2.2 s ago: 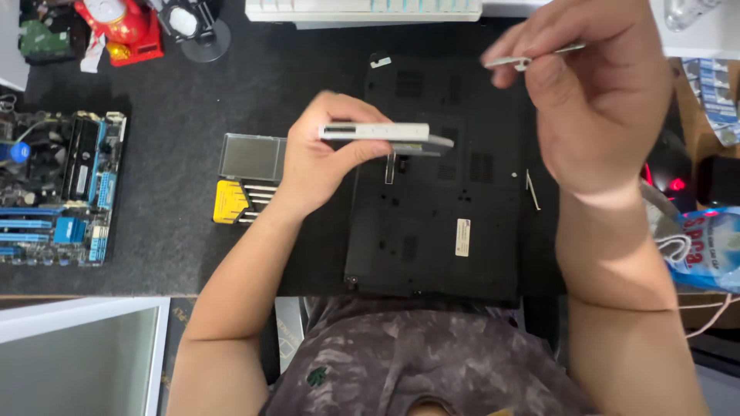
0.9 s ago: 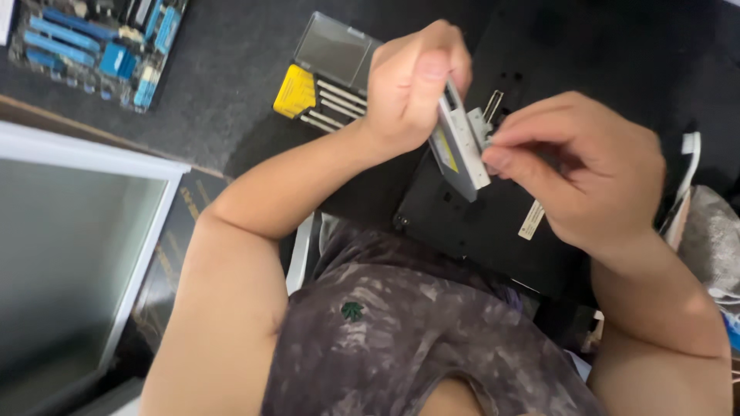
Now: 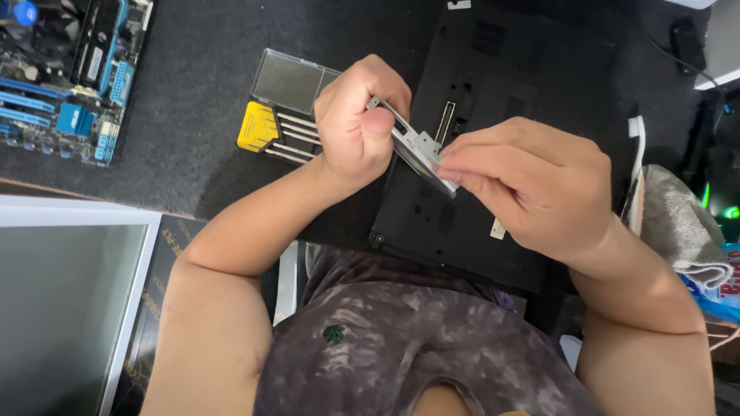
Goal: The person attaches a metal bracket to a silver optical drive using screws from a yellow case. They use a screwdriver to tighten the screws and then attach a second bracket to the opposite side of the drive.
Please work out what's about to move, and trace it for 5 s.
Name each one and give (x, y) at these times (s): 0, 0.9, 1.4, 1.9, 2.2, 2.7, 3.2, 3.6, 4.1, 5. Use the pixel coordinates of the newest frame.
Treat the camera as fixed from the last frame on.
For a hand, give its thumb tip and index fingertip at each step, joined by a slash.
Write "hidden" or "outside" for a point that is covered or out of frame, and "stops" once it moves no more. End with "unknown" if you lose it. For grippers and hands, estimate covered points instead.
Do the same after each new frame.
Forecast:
silver optical drive: (410, 144) (409, 112) (464, 118) (469, 120) (468, 122) (466, 121) (460, 119) (466, 126) (457, 151) (381, 183)
small metal bracket: (425, 149) (435, 120) (560, 55) (515, 79) (480, 86) (479, 88) (479, 87) (495, 90) (496, 110) (420, 175)
left hand: (378, 121)/(399, 114) (409, 129)/(397, 96) (469, 125)/(449, 89) (470, 132)/(450, 93) (467, 134)/(448, 93) (465, 133)/(441, 93) (468, 135)/(454, 85) (471, 141)/(456, 103) (460, 144)/(440, 91) (411, 95)/(435, 119)
right hand: (448, 155)/(444, 168) (455, 128)/(459, 134) (585, 64)/(562, 27) (558, 76)/(566, 73) (509, 88)/(518, 82) (507, 87)/(507, 68) (493, 104)/(482, 86) (510, 114)/(481, 68) (488, 138)/(496, 91) (436, 164)/(427, 150)

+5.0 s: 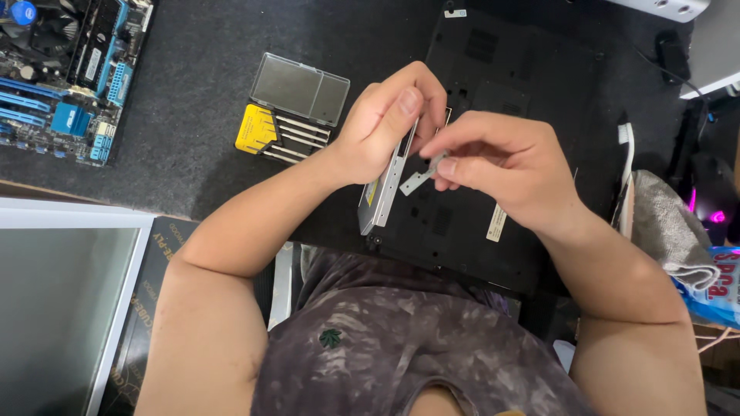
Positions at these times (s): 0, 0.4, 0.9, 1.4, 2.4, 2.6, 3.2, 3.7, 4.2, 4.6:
silver optical drive: (385, 183) (393, 166) (398, 123) (406, 126) (419, 122) (426, 108) (432, 110) stops
small metal bracket: (422, 176) (409, 150) (420, 144) (423, 143) (433, 130) (441, 121) (446, 113) stops
left hand: (416, 95)/(437, 121) (382, 81)/(409, 96) (392, 124)/(372, 81) (407, 120)/(376, 90) (420, 108)/(381, 98) (434, 121)/(402, 91) (458, 124)/(447, 104) (459, 124)/(446, 108) stops
right hand: (438, 165)/(429, 151) (424, 172)/(430, 163) (434, 158)/(443, 159) (448, 151)/(446, 158) (459, 130)/(458, 140) (464, 118)/(465, 126) (475, 105)/(470, 116) stops

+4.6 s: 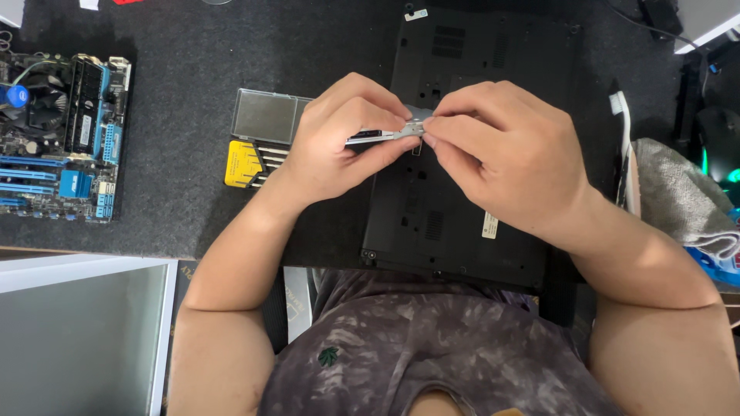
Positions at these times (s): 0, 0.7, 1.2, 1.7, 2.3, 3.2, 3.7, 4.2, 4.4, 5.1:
silver optical drive: (391, 133) (387, 135) (386, 135) (387, 138) (386, 138) (384, 135) (385, 125) (323, 152) (339, 167) (344, 188)
small metal bracket: (410, 128) (409, 132) (409, 132) (410, 134) (410, 132) (409, 132) (408, 122) (340, 134) (355, 156) (358, 186)
left hand: (418, 139)/(401, 130) (417, 143)/(399, 130) (415, 143)/(397, 134) (415, 146)/(399, 133) (412, 146)/(398, 132) (412, 145)/(395, 135) (407, 135)/(398, 126) (329, 152)/(306, 149) (346, 176)/(325, 174) (355, 205)/(327, 206)
right hand: (435, 117)/(433, 132) (435, 120)/(431, 138) (434, 121)/(431, 141) (437, 121)/(431, 141) (434, 120)/(429, 137) (436, 121)/(430, 141) (429, 123)/(430, 121) (450, 106)/(456, 81) (466, 103)/(475, 82) (626, 189)/(653, 165)

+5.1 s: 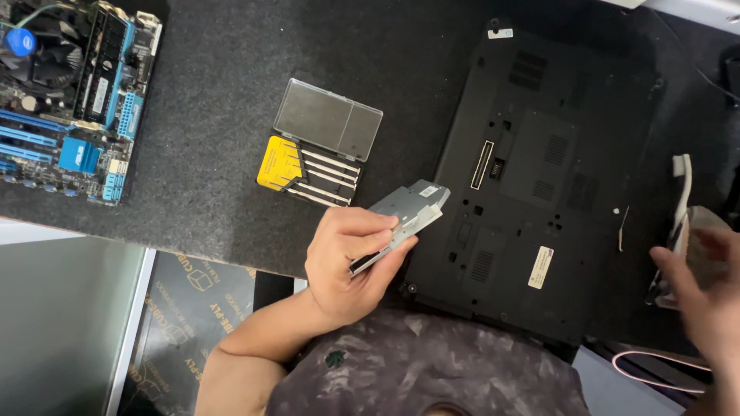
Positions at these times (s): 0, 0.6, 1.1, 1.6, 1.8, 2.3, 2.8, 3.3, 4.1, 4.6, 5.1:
silver optical drive: (402, 220) (402, 214) (399, 200) (399, 204) stops
left hand: (408, 238)/(383, 239) (410, 233)/(383, 234) (413, 234)/(386, 226) (409, 227)/(379, 223) stops
right hand: (662, 247)/(694, 229) (382, 138)/(384, 139) (351, 131)/(357, 137) (355, 125)/(355, 131) (352, 134)/(355, 138) (352, 135)/(354, 137) (346, 135)/(353, 136) (360, 104)/(361, 109) (340, 135)/(346, 138) (352, 114)/(353, 115) (349, 122)/(352, 129)

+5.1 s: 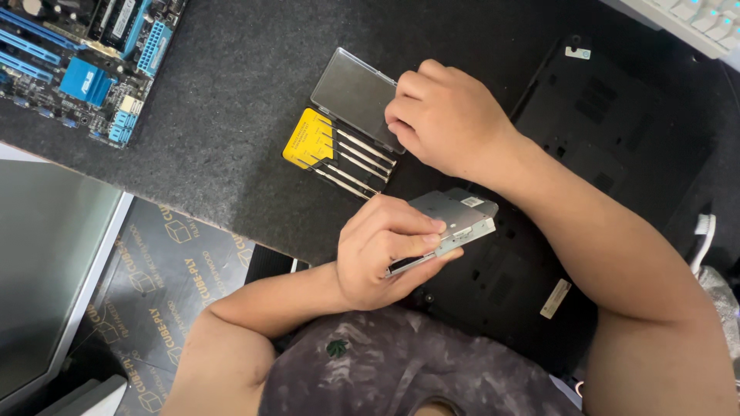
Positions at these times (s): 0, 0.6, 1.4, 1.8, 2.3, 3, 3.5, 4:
silver optical drive: (449, 224) (411, 239) (408, 248) stops
small metal bracket: (468, 233) (433, 236) (430, 242) (428, 245) (428, 244) stops
left hand: (456, 252)/(434, 241) (447, 241)/(430, 229) (451, 246)/(424, 237) (443, 248)/(425, 240) stops
right hand: (397, 114)/(397, 122) (441, 231)/(446, 229) (478, 209)/(468, 236) (497, 208)/(478, 236) (445, 228)/(461, 231) (440, 234)/(450, 232) (438, 236)/(446, 234) (441, 233)/(444, 233)

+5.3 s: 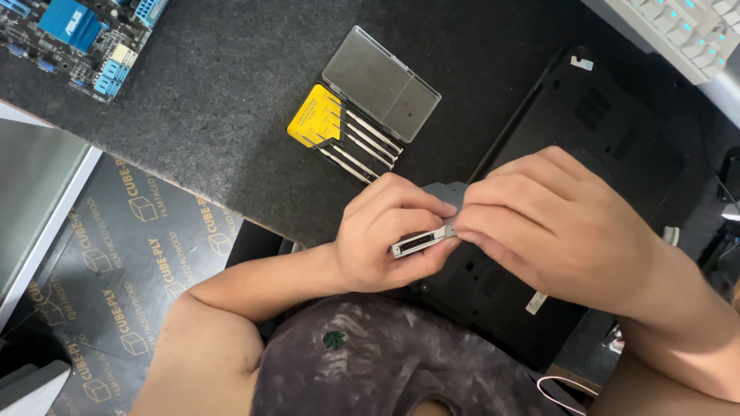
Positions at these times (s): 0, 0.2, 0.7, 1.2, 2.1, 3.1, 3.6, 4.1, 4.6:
silver optical drive: (431, 225) (431, 226) (428, 231) (426, 232) (429, 229) (420, 236) (458, 215) (458, 212) (436, 223)
small metal bracket: (450, 229) (452, 228) (447, 230) (445, 231) (456, 228) (471, 227) (479, 226) (480, 225) (455, 229)
tiny screw: hidden hidden hidden hidden (453, 228) (463, 230) (468, 232) (470, 230) hidden
right hand: (461, 225)/(469, 222) (467, 226)/(471, 217) (464, 227)/(468, 221) (459, 227)/(469, 225) (471, 229)/(462, 219) (456, 233)/(457, 225) (428, 100)/(430, 101) (417, 111)/(419, 114) (474, 231)/(474, 223)

